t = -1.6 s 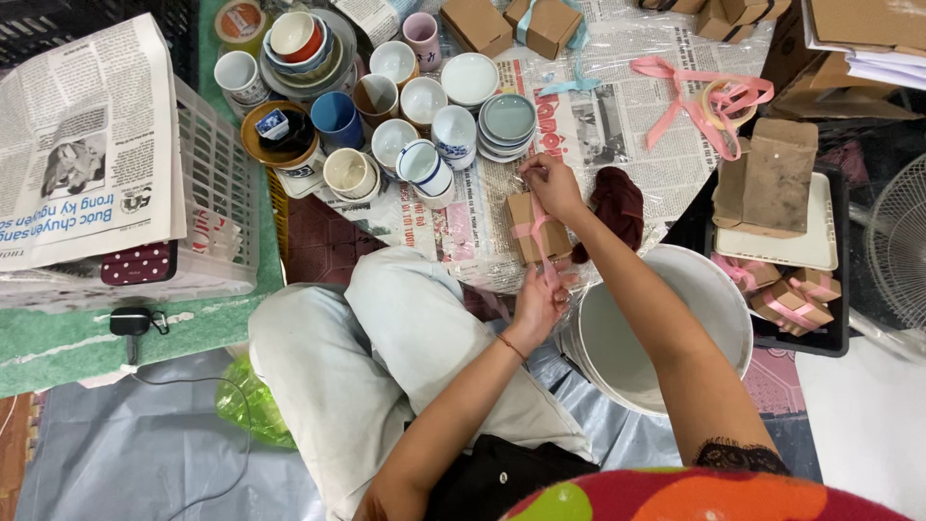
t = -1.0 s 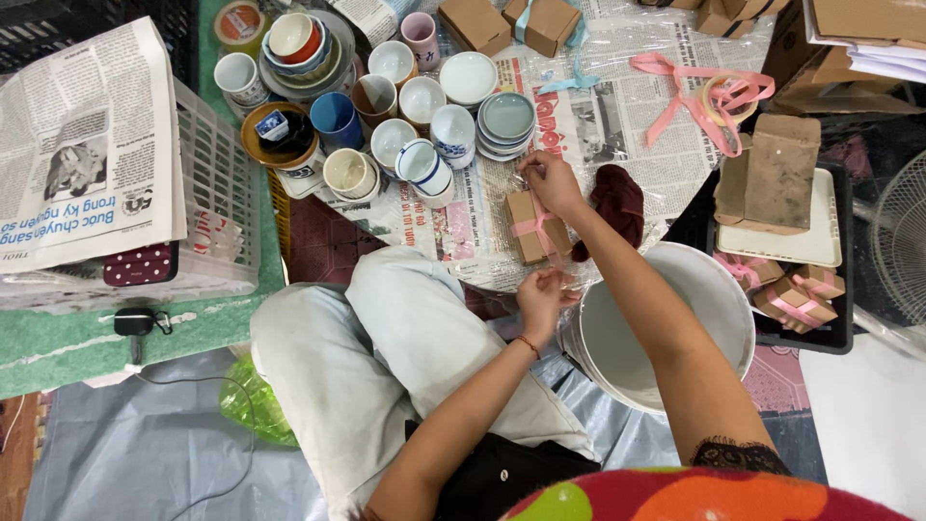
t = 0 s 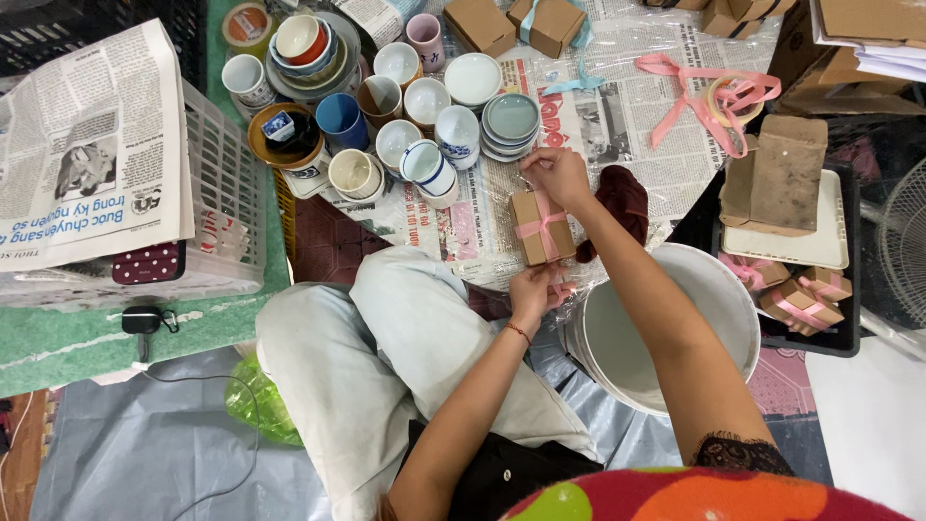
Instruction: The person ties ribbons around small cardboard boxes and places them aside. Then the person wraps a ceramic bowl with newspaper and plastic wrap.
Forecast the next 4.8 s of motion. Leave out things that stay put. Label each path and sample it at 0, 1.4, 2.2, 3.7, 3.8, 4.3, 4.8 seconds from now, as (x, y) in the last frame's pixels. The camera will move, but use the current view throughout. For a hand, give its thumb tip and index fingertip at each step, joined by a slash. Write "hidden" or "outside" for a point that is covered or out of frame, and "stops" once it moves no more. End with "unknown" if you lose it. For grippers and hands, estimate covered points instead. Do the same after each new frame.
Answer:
small cardboard box: (543, 227) (576, 251) (576, 247) (531, 227) (533, 227) (543, 238) (542, 224)
pink ribbon: (544, 224) (590, 250) (587, 249) (531, 212) (532, 213) (533, 222) (543, 208)
left hand: (548, 268)/(559, 267) (558, 295)/(570, 273) (543, 277)/(542, 271) (521, 193)/(521, 201) (512, 193)/(527, 194) (540, 230)/(544, 214) (541, 209)/(549, 214)
right hand: (527, 167)/(522, 166) (584, 176)/(579, 170) (586, 205)/(578, 207) (542, 208)/(537, 196) (542, 202)/(541, 188) (533, 206)/(518, 184) (573, 191)/(567, 179)

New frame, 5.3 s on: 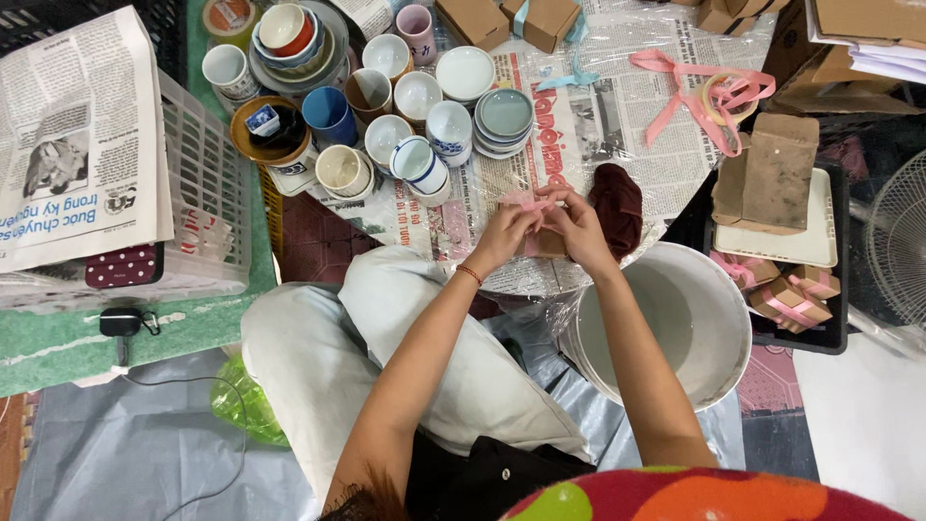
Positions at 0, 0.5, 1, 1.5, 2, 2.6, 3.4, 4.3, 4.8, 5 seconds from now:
pink ribbon: (532, 205) (537, 214) (542, 211) (542, 222) (539, 217) (542, 216) (529, 232) (529, 223) (528, 216) (536, 223)
left hand: (534, 211)/(532, 228) (537, 210)/(537, 230) (530, 204)/(537, 219) (525, 200)/(536, 211) (533, 209)/(540, 222) (534, 209)/(541, 221) (504, 223)/(504, 227) (510, 202)/(520, 204) (511, 194)/(525, 190) (514, 199)/(526, 193)
right hand: (549, 205)/(545, 207) (561, 196)/(570, 196) (606, 189)/(595, 204) (558, 249)/(556, 257) (545, 215)/(572, 211) (550, 227)/(555, 219) (623, 199)/(613, 219) (584, 216)/(585, 206) (555, 219)/(558, 198) (559, 230)/(556, 213)

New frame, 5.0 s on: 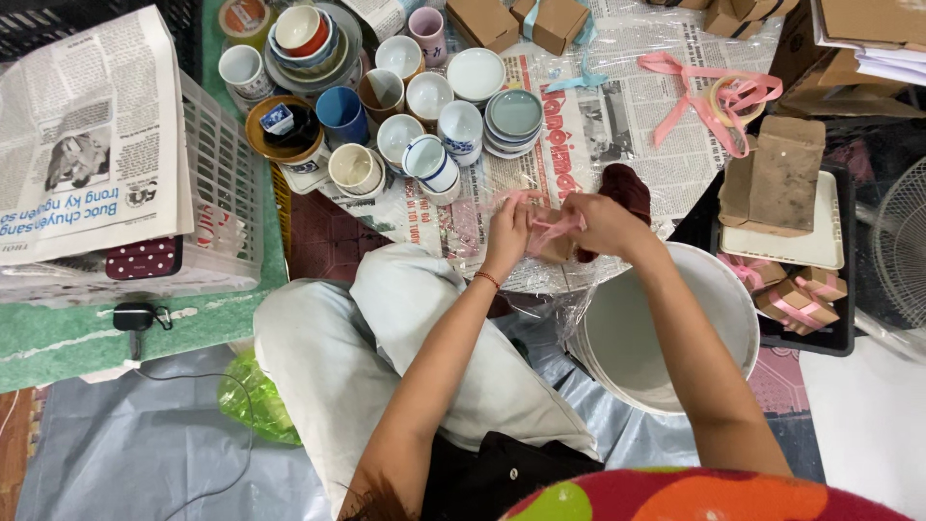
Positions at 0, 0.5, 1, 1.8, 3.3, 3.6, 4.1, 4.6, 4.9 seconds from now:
pink ribbon: (547, 226) (536, 213) (546, 226) (546, 232) (553, 237) (554, 236) (536, 238) (552, 248) (549, 242)
left hand: (525, 202)/(538, 196) (525, 209)/(526, 203) (523, 207)/(529, 205) (506, 196)/(527, 197) (547, 233)/(526, 222) (545, 233)/(526, 218) (535, 235)/(525, 223) (544, 239)/(527, 225) (528, 243)/(523, 234)
right hand: (571, 232)/(567, 216) (555, 212)/(561, 200) (582, 219)/(570, 211) (574, 225)/(573, 217) (581, 241)/(579, 231) (627, 235)/(626, 200) (543, 243)/(564, 240) (567, 247)/(579, 239) (571, 231)/(581, 225)

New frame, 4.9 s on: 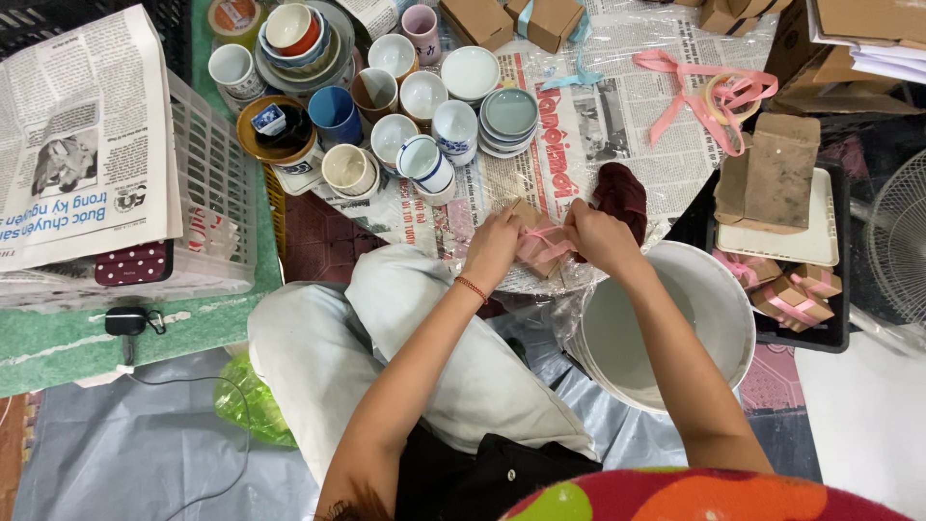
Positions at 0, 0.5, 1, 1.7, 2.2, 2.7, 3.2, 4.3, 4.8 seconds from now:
pink ribbon: (543, 239) (540, 238) (544, 233) (554, 236) (553, 226) (546, 220) (545, 219) (546, 231) (550, 227)
left hand: (522, 241)/(517, 231) (516, 248)/(519, 246) (540, 211)/(535, 212) (544, 215)/(549, 212) (545, 220)/(546, 211) (543, 227)/(546, 220) (555, 228)/(555, 217) (544, 221)/(549, 217) (551, 232)/(549, 227)
right hand: (565, 228)/(575, 222) (564, 229)/(569, 225) (562, 229)/(567, 226) (586, 213)/(573, 220) (564, 218)/(555, 212) (555, 230)/(548, 214) (556, 230)/(549, 220) (556, 231)/(557, 228) (560, 223)/(555, 220)

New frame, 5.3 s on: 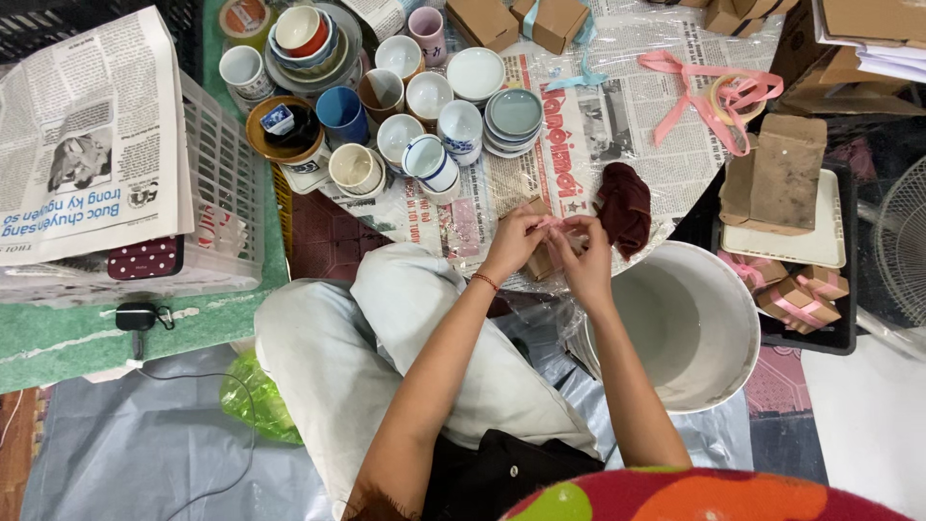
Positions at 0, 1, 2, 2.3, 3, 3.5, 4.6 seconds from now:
right hand: (556, 231)/(567, 226) (561, 228)/(560, 219) (569, 221)/(574, 216) (569, 222)/(575, 218) (552, 224)/(560, 219) (547, 239)/(558, 244) (545, 233)/(551, 217)

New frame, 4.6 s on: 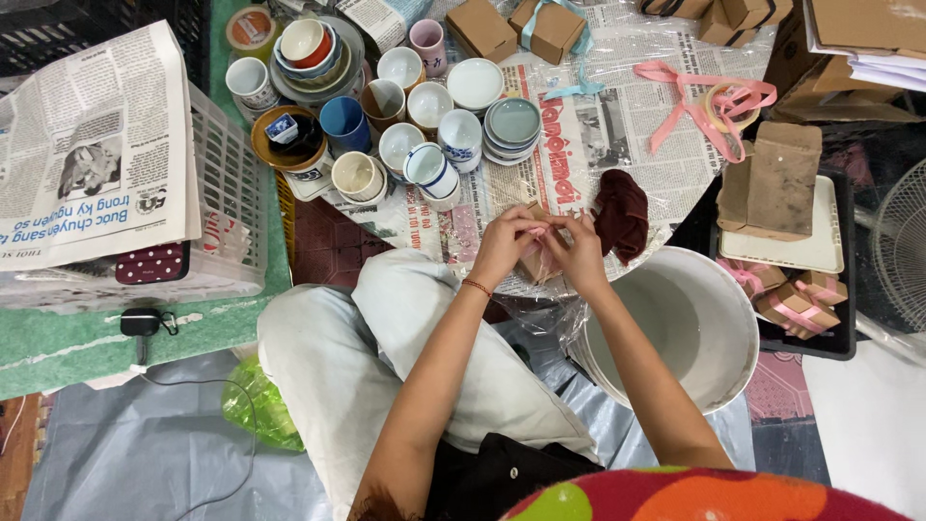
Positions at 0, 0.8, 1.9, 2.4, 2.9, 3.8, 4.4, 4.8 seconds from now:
left hand: (539, 232)/(543, 223) (535, 241)/(538, 236) (531, 250)/(539, 243) (534, 249)/(537, 244) (535, 249)/(534, 244) (528, 244)/(531, 234) (515, 243)/(511, 238) (516, 251)/(508, 247)
right hand: (544, 236)/(550, 220) (552, 238)/(548, 233) (561, 229)/(561, 221) (552, 233)/(552, 224) (545, 244)/(551, 227) (571, 234)/(578, 227) (581, 232)/(593, 231) (583, 229)/(594, 231)

